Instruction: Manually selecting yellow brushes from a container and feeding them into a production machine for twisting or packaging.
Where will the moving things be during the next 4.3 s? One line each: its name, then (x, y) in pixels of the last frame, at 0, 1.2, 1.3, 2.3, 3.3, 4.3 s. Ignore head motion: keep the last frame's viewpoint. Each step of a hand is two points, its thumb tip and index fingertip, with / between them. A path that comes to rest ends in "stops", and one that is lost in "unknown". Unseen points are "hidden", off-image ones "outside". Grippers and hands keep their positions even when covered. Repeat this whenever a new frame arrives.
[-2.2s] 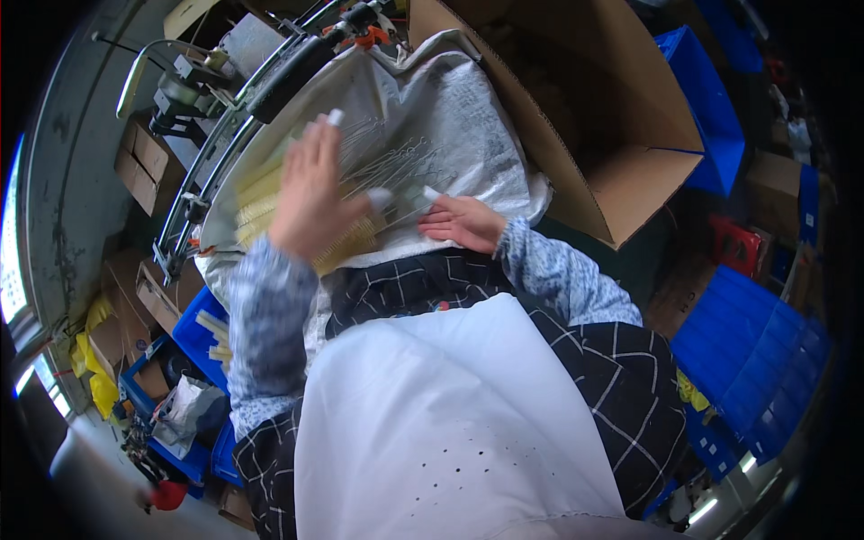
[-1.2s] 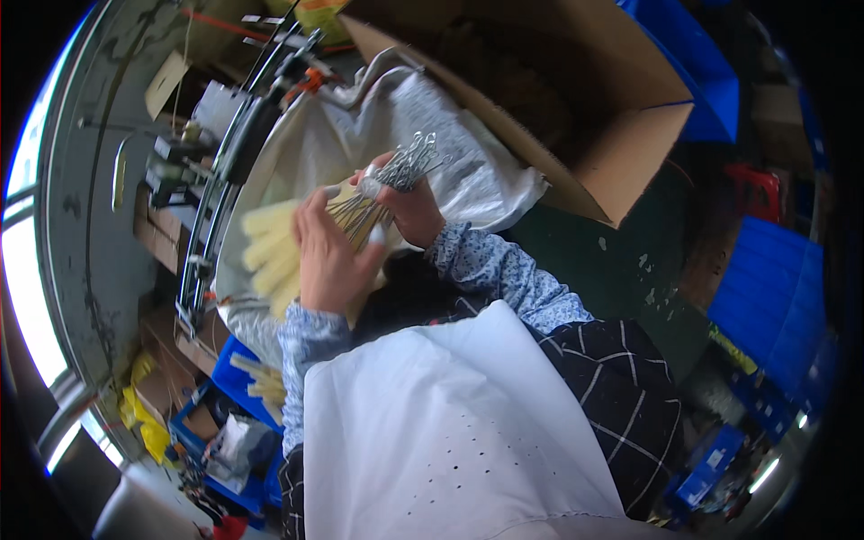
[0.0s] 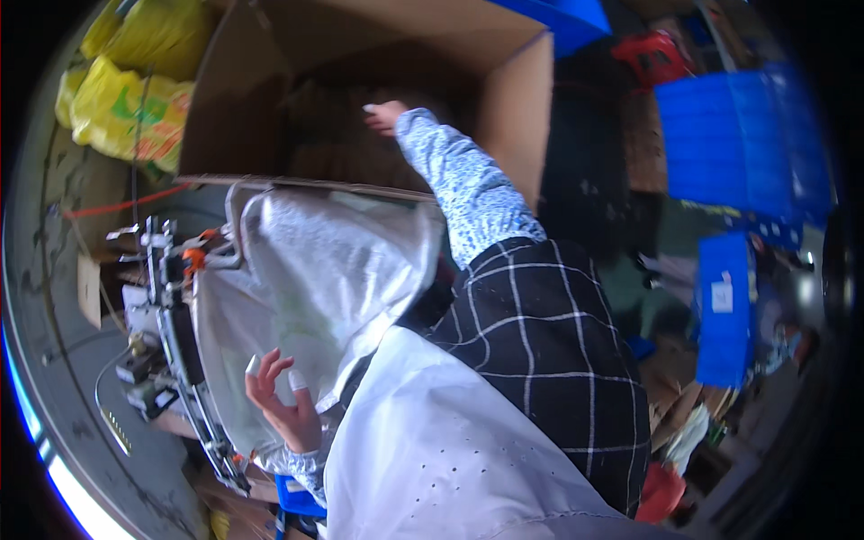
large bunch of yellow bottle brushes: hidden outside outside outside outside (392, 510)
left hand: (296, 387)/(251, 364) (446, 453)/(446, 453) (450, 450)/(452, 451) (422, 489)/(416, 492) (450, 453)/(446, 446) (421, 446)/(405, 444)
right hand: (364, 108)/(366, 117) (435, 462)/(420, 471) (441, 459)/(426, 467) (438, 456)/(423, 459) stops

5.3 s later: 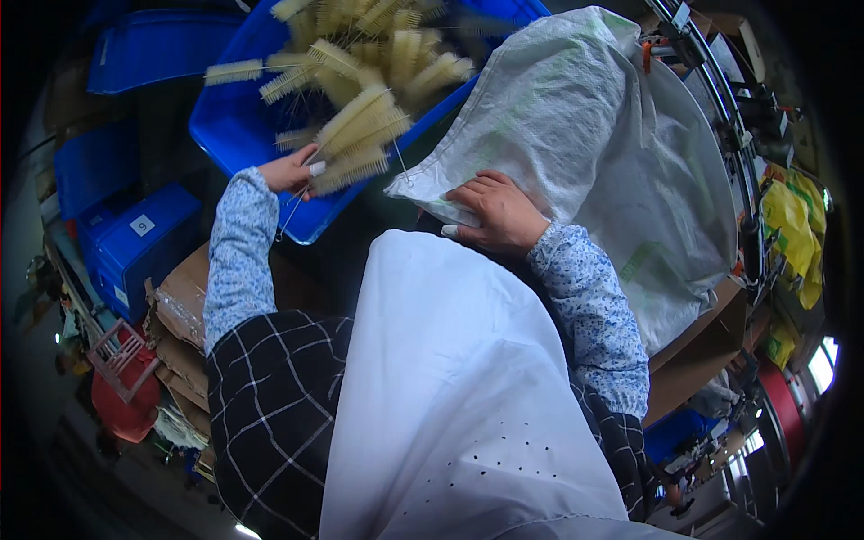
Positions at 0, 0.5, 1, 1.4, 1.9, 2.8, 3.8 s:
large bunch of yellow bottle brushes: (351, 132) (388, 172) (319, 82) (334, 79) (340, 76) (344, 77) (339, 71)
single yellow bottle brush: hidden (383, 102) (414, 63) (407, 62) (400, 61) (413, 60) (408, 59)
left hand: (329, 167)/(330, 148) (323, 165)/(323, 148) (349, 126)/(331, 109) (389, 118)/(375, 113) (379, 118)/(358, 113) (341, 134)/(352, 140) (309, 128)/(318, 121)
right hand: (458, 228)/(451, 197) (401, 162)/(401, 165) (422, 133)/(422, 140) (418, 136)/(419, 145) (416, 139)/(415, 147) (427, 128)/(424, 140) (423, 132)/(421, 144)

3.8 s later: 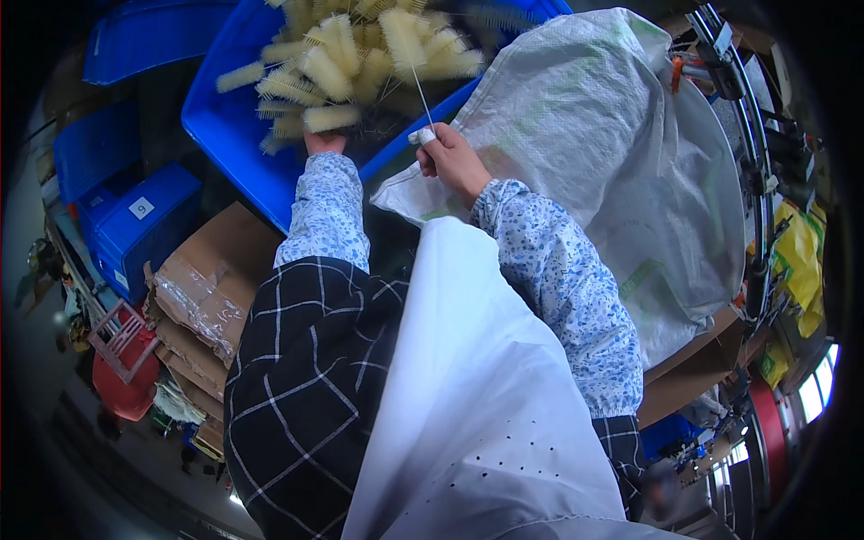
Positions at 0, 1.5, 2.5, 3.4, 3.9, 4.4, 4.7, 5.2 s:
large bunch of yellow bottle brushes: (324, 74) (329, 64) (330, 49) (341, 50) (354, 47) (270, 84) (448, 109) (551, 132)
single yellow bottle brush: (408, 53) (413, 48) (412, 30) hidden hidden hidden hidden hidden
left hand: (307, 115)/(317, 107) (368, 115)/(347, 94) (353, 108)/(354, 101) (350, 95)/(359, 99) (324, 94)/(343, 99) (313, 176)/(350, 151) (541, 240)/(562, 202) (622, 236)/(621, 219)
right hand: (422, 133)/(420, 145) (422, 129)/(417, 139) (423, 120)/(418, 123) (371, 165)/(385, 156) (361, 104)/(354, 118) (330, 118)/(349, 64) (563, 172)/(560, 116) (628, 213)/(628, 184)

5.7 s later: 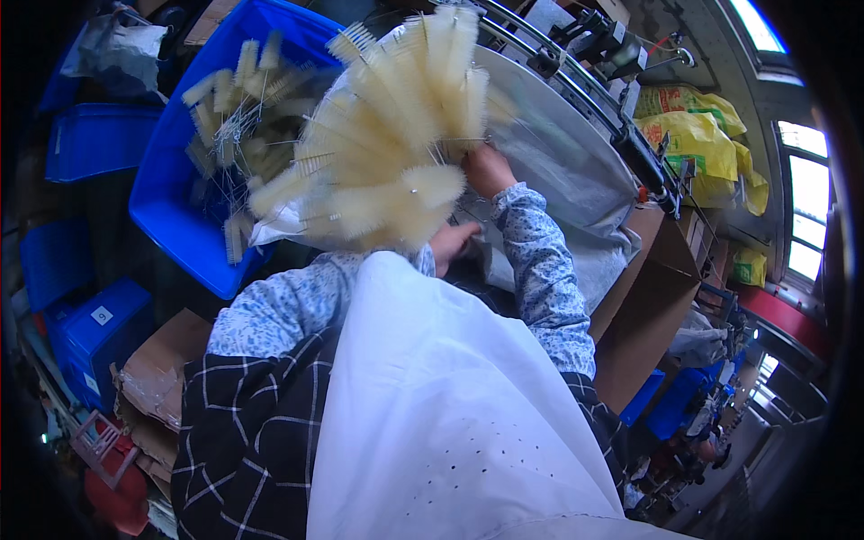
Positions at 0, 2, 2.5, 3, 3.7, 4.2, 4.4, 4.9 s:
large bunch of yellow bottle brushes: (391, 142) (409, 134) (396, 127) (412, 141) (419, 145) (419, 148) stops
right hand: (465, 165)/(461, 160) (510, 129)/(520, 106) (466, 168)/(495, 88) (448, 168)/(497, 122) (502, 138)/(486, 131) (507, 147)/(481, 138) (503, 151)/(485, 145) (472, 169)/(487, 149)

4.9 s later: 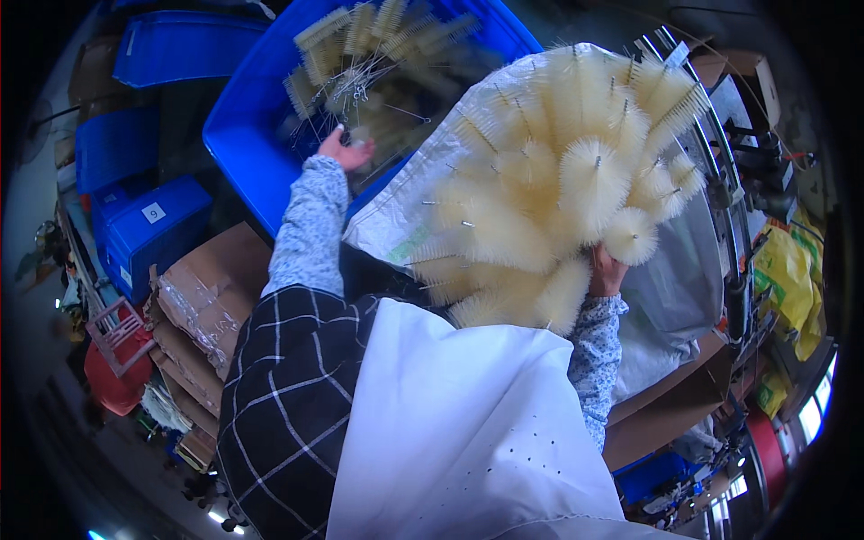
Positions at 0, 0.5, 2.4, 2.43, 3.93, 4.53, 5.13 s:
fanned bunch of yellow bottle brushes: (354, 57) (354, 57) (352, 52) (351, 52) (360, 45) (344, 34) (326, 53)
left hand: (337, 123)/(355, 132) (292, 139)/(301, 135) (325, 123)/(326, 107) (322, 129)/(322, 115) (379, 86)/(336, 60) (348, 80)/(314, 72) (347, 98)/(314, 98)
right hand: (597, 233)/(619, 218) (578, 240)/(622, 219) (583, 251)/(589, 242) (583, 251)/(589, 241) (633, 239)/(611, 210) (630, 244)/(618, 221) unknown

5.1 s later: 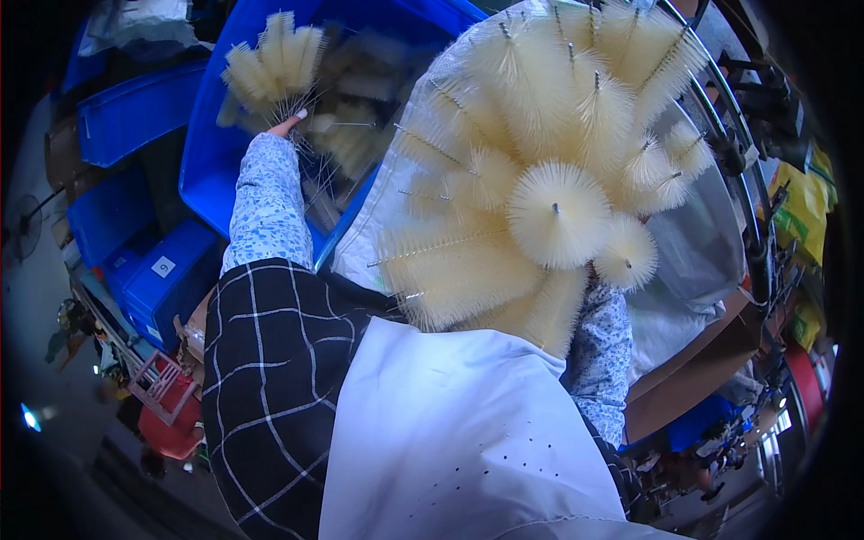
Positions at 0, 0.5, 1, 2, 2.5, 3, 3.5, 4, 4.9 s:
large bunch of yellow bottle brushes: hidden hidden hidden (534, 167) (527, 305) (491, 392) (491, 392) (491, 392) hidden
fanned bunch of yellow bottle brushes: (274, 74) (287, 76) (285, 70) (221, 101) (125, 163) (42, 376) outside (524, 462) (507, 246)
left hand: (308, 112)/(277, 119) (309, 117)/(274, 115) (306, 111)/(268, 117) (237, 157)/(206, 165) (164, 230)/(156, 230) (116, 321)/(111, 293) outside/(267, 513) (627, 402)/(591, 378) (559, 340)/(567, 311)

